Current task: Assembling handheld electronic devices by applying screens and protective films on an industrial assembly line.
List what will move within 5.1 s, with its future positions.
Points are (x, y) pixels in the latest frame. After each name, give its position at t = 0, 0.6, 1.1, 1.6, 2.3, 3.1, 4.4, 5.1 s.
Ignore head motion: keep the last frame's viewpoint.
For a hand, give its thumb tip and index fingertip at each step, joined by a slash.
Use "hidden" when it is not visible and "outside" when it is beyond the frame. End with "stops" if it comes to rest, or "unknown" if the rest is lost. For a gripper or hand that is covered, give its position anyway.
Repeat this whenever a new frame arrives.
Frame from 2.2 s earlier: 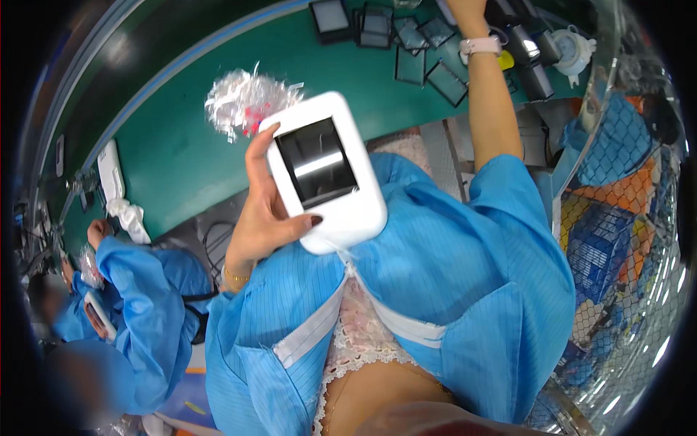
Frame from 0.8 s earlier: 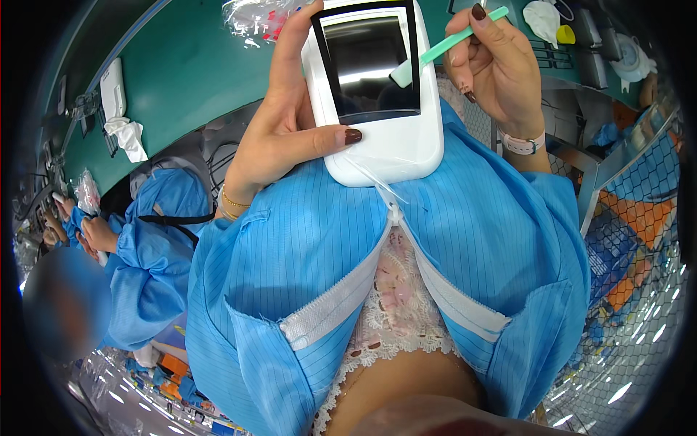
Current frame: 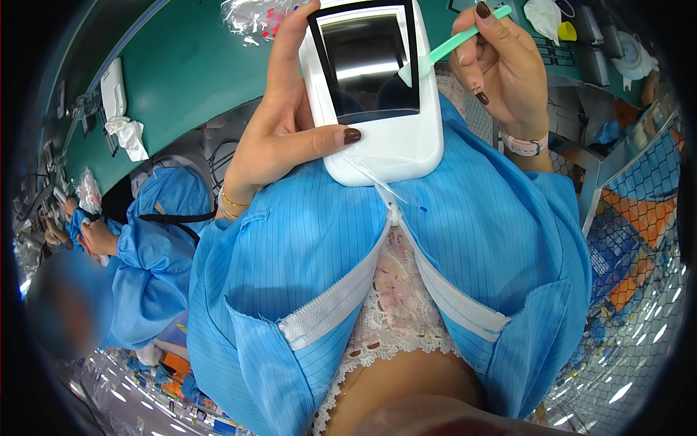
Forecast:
green cleaning swab: (452, 45) (448, 43) (440, 50) (444, 44) (439, 56) (453, 47) (460, 42) (458, 39)
right hand: (492, 13)/(461, 29) (488, 13)/(455, 27) (481, 16)/(447, 33) (486, 15)/(451, 29) (478, 19)/(447, 37) (490, 21)/(461, 30) (496, 22)/(468, 30) (492, 27)/(466, 26)

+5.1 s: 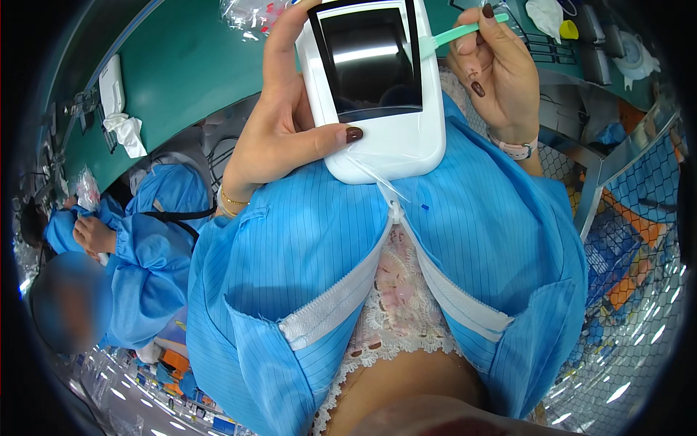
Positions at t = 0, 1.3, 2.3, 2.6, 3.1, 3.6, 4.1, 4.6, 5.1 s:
green cleaning swab: (458, 33) (452, 30) (440, 31) (472, 29) (503, 33) (492, 24) (449, 55) (461, 52) (463, 66)
left hand: (346, 131)/(288, 3) (340, 127)/(282, 3) (339, 133)/(288, 3) (341, 131)/(292, 4) (342, 140)/(295, 5) (348, 141)/outside (353, 141)/outside (349, 139)/outside (356, 140)/outside
right hand: (493, 21)/(466, 19) (488, 17)/(464, 17) (484, 15)/(453, 18) (503, 18)/(479, 19) (538, 24)/(517, 17) (538, 23)/(508, 12) (496, 31)/(459, 38) (508, 31)/(473, 35) (504, 38)/(477, 55)

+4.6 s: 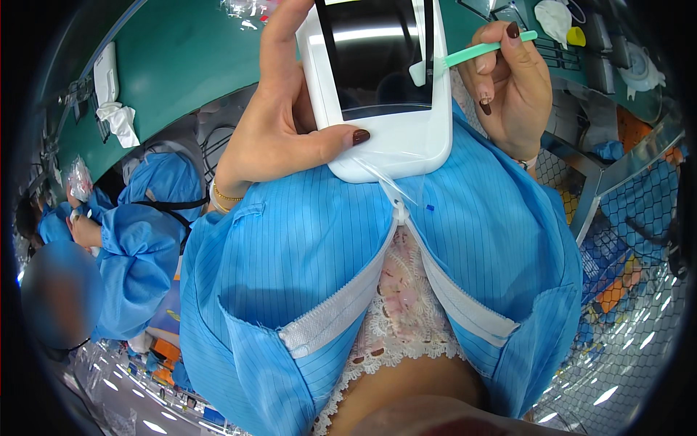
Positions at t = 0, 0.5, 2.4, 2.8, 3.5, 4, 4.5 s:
white handheld device with screen: (379, 78) (389, 83) (382, 80) (380, 78) (374, 66) (381, 63) (391, 75)
green cleaning swab: (472, 52) (472, 68) (550, 34) (556, 41) (557, 38) (513, 25) (499, 6)
left hand: (351, 136)/outside (358, 137)/outside (362, 138)/outside (359, 143)/outside (356, 147)/outside (357, 150)/outside (363, 159)/outside
right hand: (521, 36)/(486, 37) (516, 43)/(488, 58) (585, 47)/(570, 35) (595, 56)/(577, 31) (610, 105)/(583, 53) (609, 92)/(566, 32) (579, 57)/(524, 8)

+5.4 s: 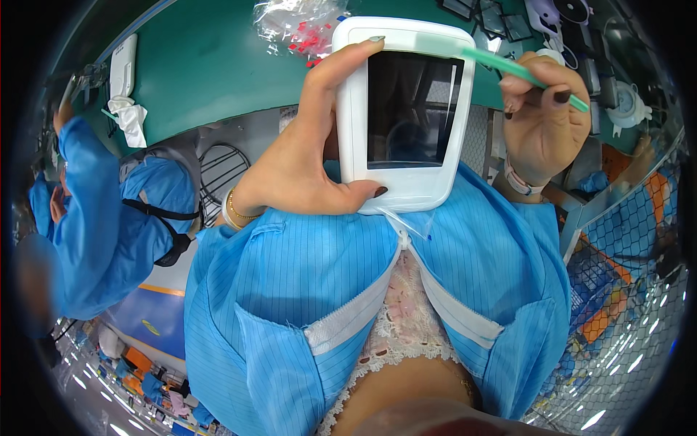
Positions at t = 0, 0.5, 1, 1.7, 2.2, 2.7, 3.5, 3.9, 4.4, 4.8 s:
white handheld device with screen: (404, 116) (398, 112) (310, 4) outside (356, 184) (331, 63) (424, 146) (423, 144) (423, 141) (419, 140)
green cleaning swab: (505, 66) (507, 83) (539, 59) (559, 58) (570, 78) (572, 64) (483, 50) (484, 58) (500, 35) (494, 41)
left hand: (371, 185)/(370, 35) (363, 180)/(351, 28) (301, 70)/outside (252, 62)/outside (306, 264)/(267, 131) (307, 135)/outside (372, 214)/(385, 32) (366, 209)/(389, 31) (363, 207)/(389, 33) (363, 204)/(388, 38)
right hand: (570, 102)/(531, 61) (571, 99)/(532, 72) (585, 85)/(565, 63) (601, 84)/(579, 62) (604, 99)/(581, 71) (616, 102)/(598, 67) (566, 26)/(527, 24) (560, 25)/(521, 29) (564, 18)/(528, 13) (559, 25)/(527, 21)

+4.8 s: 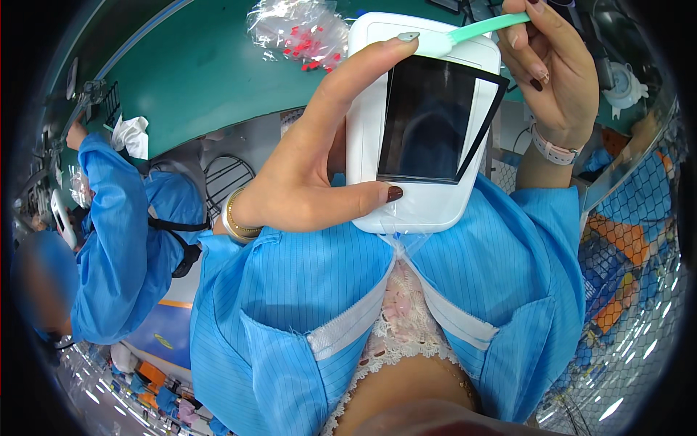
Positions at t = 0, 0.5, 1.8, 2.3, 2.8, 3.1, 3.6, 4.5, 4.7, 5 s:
white handheld device with screen: (419, 125) (418, 116) (411, 116) (419, 113) (413, 117) (425, 114) (420, 119) (422, 107) stops
green cleaning swab: (482, 27) (496, 2) (493, 55) (502, 58) (492, 56) (522, 45) (541, 42) (586, 54) stops
left hand: (369, 195)/(381, 30) (372, 191)/(385, 25) (375, 181)/(354, 16) (381, 182)/(364, 16) (372, 189)/(363, 28) (382, 190)/(382, 17) (369, 189)/(363, 26) (384, 170)/(373, 14) (383, 168)/(375, 13) (382, 170)/(379, 15)
right hand: (542, 5)/(511, 4) (555, 1)/outside (596, 68)/(549, 41) (605, 76)/(564, 44) (595, 76)/(556, 48) (604, 75)/(572, 47) (623, 94)/(596, 53) (622, 90)/(604, 65) stops

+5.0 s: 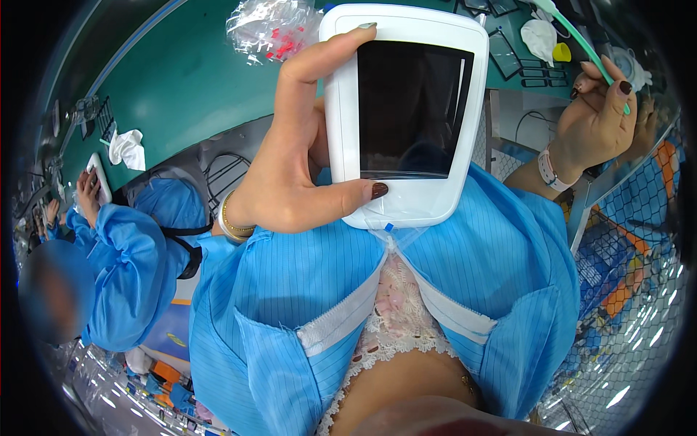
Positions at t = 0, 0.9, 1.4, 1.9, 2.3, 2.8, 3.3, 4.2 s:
green cleaning swab: (584, 46) (529, 46) (508, 46) (574, 53) (533, 58) (518, 72) (536, 61) (491, 51)
left hand: (366, 184)/(350, 22) (357, 189)/(350, 28) (359, 188)/(353, 26) (363, 185)/(346, 18) (370, 189)/(344, 10) (362, 192)/(335, 21) (360, 186)/(337, 25) (363, 188)/(343, 19)
right hand: (628, 89)/(605, 57) (613, 103)/(584, 51) (605, 110)/(573, 60) (629, 115)/(610, 72) (610, 99)/(581, 66) (605, 110)/(574, 74) (616, 116)/(591, 75) (559, 36)/(528, 35)

